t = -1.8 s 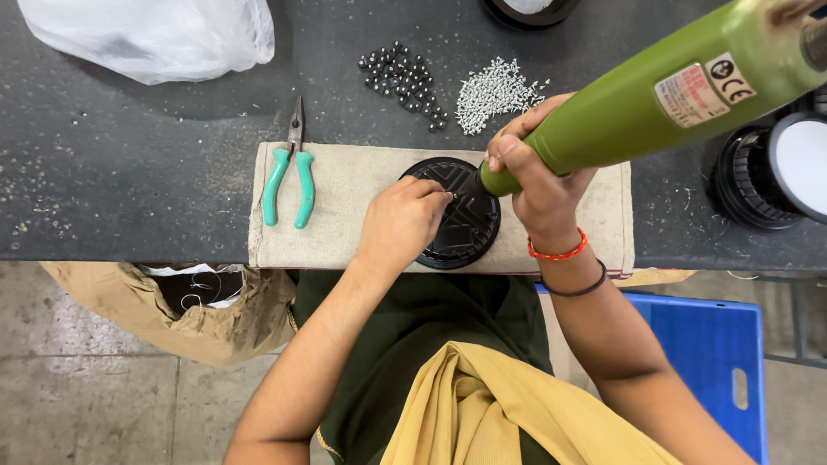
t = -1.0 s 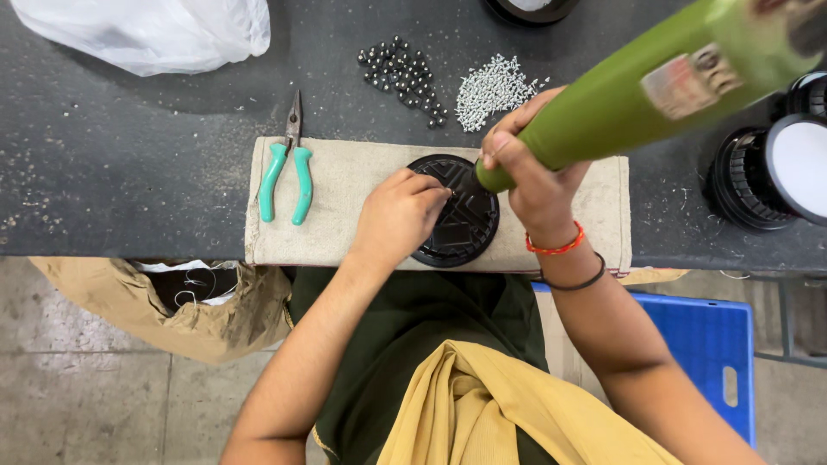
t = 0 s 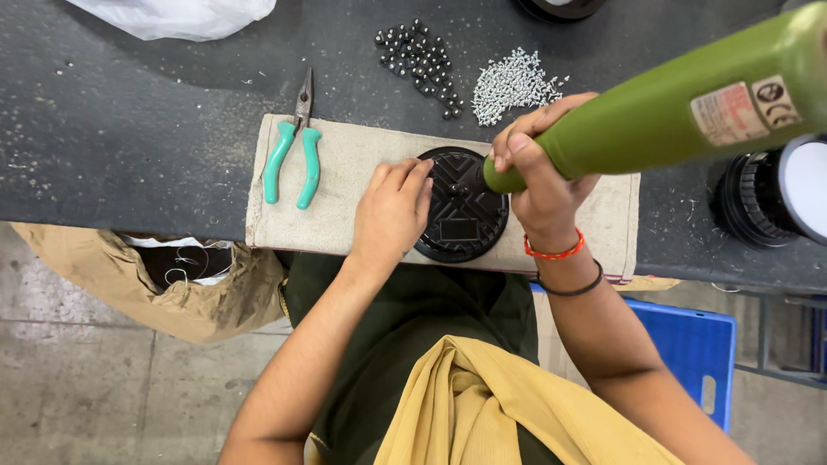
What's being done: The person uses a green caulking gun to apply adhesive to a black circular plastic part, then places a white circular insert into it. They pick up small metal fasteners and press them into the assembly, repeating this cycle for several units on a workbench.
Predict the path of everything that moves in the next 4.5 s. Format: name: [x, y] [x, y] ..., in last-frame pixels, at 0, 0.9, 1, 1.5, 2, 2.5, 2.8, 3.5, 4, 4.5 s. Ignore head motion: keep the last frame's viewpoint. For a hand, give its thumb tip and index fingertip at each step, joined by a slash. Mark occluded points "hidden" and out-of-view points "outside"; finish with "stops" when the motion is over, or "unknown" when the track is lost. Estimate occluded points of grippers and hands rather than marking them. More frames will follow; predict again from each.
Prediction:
green electric screwdriver: [653, 114] [669, 112] [666, 111] [641, 112] [792, 78] outside stops
black round plastic housing: [456, 204] [456, 201] [456, 201] [457, 205] [472, 215] [440, 169] stops
white circular insert: hidden hidden hidden hidden hidden hidden hidden hidden [253, 56] [447, 214]
translucent plastic bag of white discs: [174, 13] [174, 13] [174, 13] [174, 13] [174, 13] [174, 13] outside outside outside outside
left hand: [428, 185]/[428, 161] [479, 253]/[438, 177] [479, 253]/[438, 177] [463, 268]/[440, 181] [440, 230]/[437, 181] outside outside outside [246, 101]/[217, 69] [385, 217]/[393, 190]
right hand: [519, 136]/[546, 123] [546, 125]/[573, 114] [543, 125]/[570, 114] [516, 137]/[545, 121] [672, 108]/[687, 61] [581, 211]/[585, 202] [567, 222]/[572, 214] [556, 229]/[562, 223] [548, 220]/[551, 211] [496, 228]/[495, 205]

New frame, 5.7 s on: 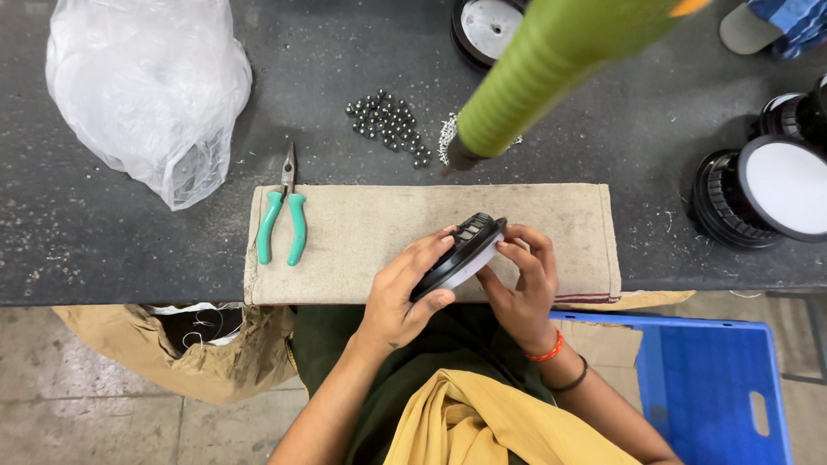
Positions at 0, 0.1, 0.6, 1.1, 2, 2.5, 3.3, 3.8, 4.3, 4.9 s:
black round plastic housing: [457, 254] [457, 253] [459, 269] [459, 274] [457, 285] [457, 279] [456, 273] [443, 270] stops
white circular insert: [469, 267] [469, 266] [464, 288] [461, 294] hidden hidden hidden hidden hidden hidden
left hand: [458, 298]/[449, 237] [457, 297]/[448, 236] [440, 296]/[454, 247] [426, 295]/[462, 249] [442, 313]/[449, 262] [451, 306]/[444, 261] [456, 298]/[435, 265] [451, 289]/[442, 256] [455, 286]/[444, 251] [455, 290]/[447, 252]
right hand: [477, 264]/[500, 242] [477, 265]/[499, 243] [480, 269]/[490, 220] [475, 279]/[481, 251] [477, 288]/[477, 265] [500, 285]/[486, 246] [503, 147]/[509, 135] [476, 282]/[464, 274] [485, 278]/[469, 271] [484, 281]/[471, 277]

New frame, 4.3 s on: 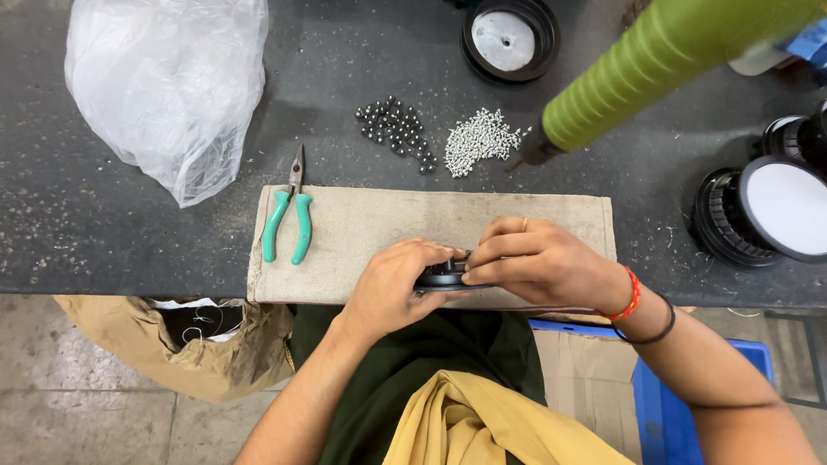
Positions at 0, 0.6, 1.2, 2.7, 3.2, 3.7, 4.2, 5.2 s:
green electric screwdriver: [659, 54] [659, 54] [659, 54] [717, 210] [709, 207] [704, 138] [700, 143] [682, 192]
black round plastic housing: [445, 273] [444, 274] [444, 272] [455, 262] [456, 262] [466, 260] [464, 258] [489, 370]
small silver screw: [463, 278] hidden hidden [468, 263] [471, 264] hidden hidden [456, 404]
left hand: [455, 291]/[446, 256] [455, 296]/[449, 257] [457, 290]/[447, 254] [458, 278]/[442, 244] [462, 279]/[448, 243] [477, 279]/[461, 243] [472, 278]/[457, 239] [487, 418]/[443, 341]
right hand: [486, 284]/[470, 277] [484, 288]/[471, 283] [499, 285]/[471, 275] [607, 216]/[647, 186] [584, 218]/[627, 183] [564, 189]/[599, 158] [562, 190]/[597, 161] [642, 153]/[666, 125]

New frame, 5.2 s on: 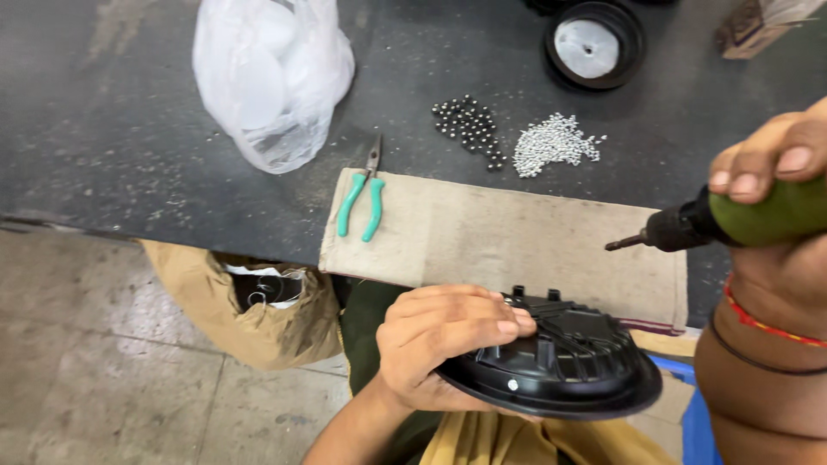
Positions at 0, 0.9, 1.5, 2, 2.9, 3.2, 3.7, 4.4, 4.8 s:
green electric screwdriver: [769, 213] [798, 239] [791, 236] [790, 180] [775, 199] [641, 28] stops
black round plastic housing: [549, 358] [511, 276] [513, 275] [509, 278] [542, 374] [506, 287] [499, 285] [499, 279] [504, 278]
left hand: [541, 405]/[507, 322] [524, 297]/[512, 255] [524, 297]/[511, 255] [520, 298]/[508, 258] [535, 436]/[499, 345] [419, 294]/[438, 262] [498, 306]/[492, 259] [501, 300]/[484, 261] [509, 301]/[491, 260]
right hand: [735, 162]/[765, 136] [701, 246]/[720, 218] [678, 244]/[704, 219] [657, 213]/[688, 185] [714, 274]/[781, 198] [538, 328]/[555, 288] [502, 298]/[511, 256] [557, 188]/[556, 182] [535, 171]/[535, 168]

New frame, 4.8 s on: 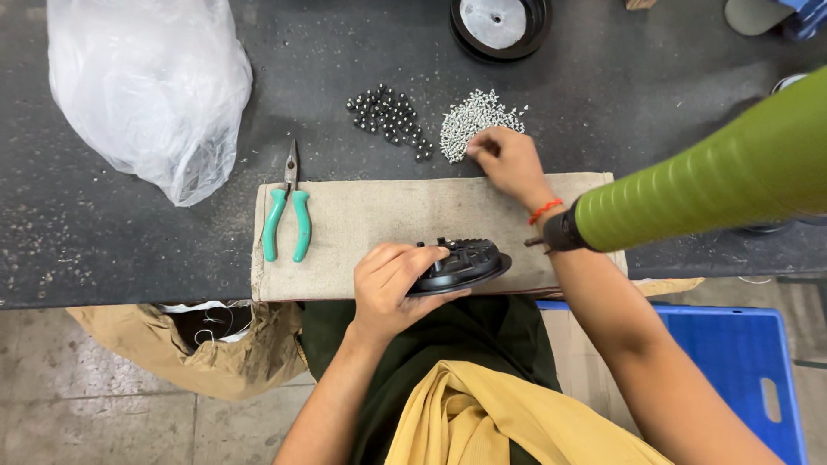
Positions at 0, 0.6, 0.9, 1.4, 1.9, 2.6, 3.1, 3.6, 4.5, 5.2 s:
green electric screwdriver: [724, 174] [724, 174] [724, 174] [724, 174] [724, 174] [726, 150] [720, 164] [712, 177] [565, 35] [565, 35]
black round plastic housing: [455, 267] [451, 266] [442, 264] [447, 259] [450, 265] [464, 256] [464, 254] [461, 248] [542, 313] [780, 163]
left hand: [464, 289]/[438, 253] [469, 293]/[447, 254] [474, 286]/[451, 246] [465, 274]/[453, 241] [469, 276]/[461, 243] [481, 273]/[462, 233] [486, 271]/[465, 229] [486, 270]/[466, 227] [493, 347]/[479, 283] [500, 375]/[506, 335]
right hand: [473, 149]/[473, 146] [496, 269]/[498, 255] [483, 276]/[469, 269] [493, 272]/[473, 268] [502, 274]/[482, 264] [554, 215]/[586, 182] [545, 218]/[576, 188] [531, 223]/[566, 191] [547, 321]/[557, 276] [713, 191]/[776, 172]

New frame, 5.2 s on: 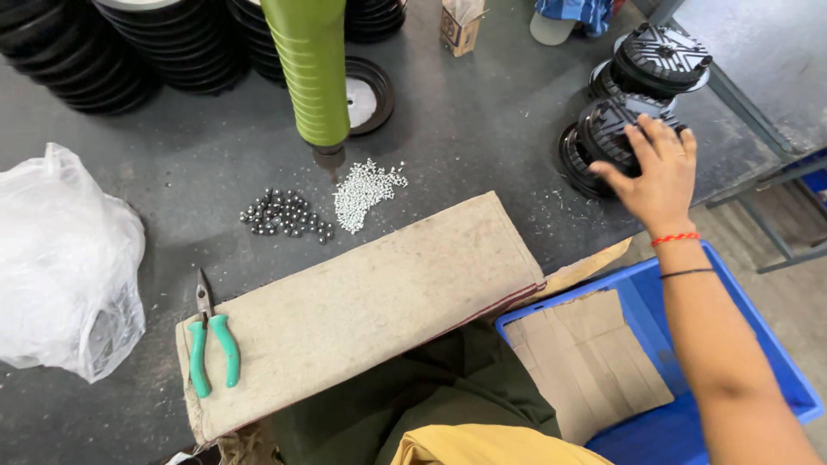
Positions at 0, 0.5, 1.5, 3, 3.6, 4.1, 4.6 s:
green electric screwdriver: [310, 52] [310, 52] [310, 52] [485, 152] [470, 150] [461, 154] [467, 159]
black round plastic housing: hidden hidden [396, 212] [366, 300] stops
left hand: [473, 411]/[458, 372] [448, 428]/[427, 395] [363, 335]/[323, 311] [289, 237]/[276, 227] [281, 234]/[274, 225] stops
right hand: [596, 166]/[632, 134] [462, 186]/[473, 171] [440, 229]/[432, 212] [395, 219]/[402, 197] [386, 215]/[396, 198] [369, 223]/[380, 203] [374, 227]/[387, 207]

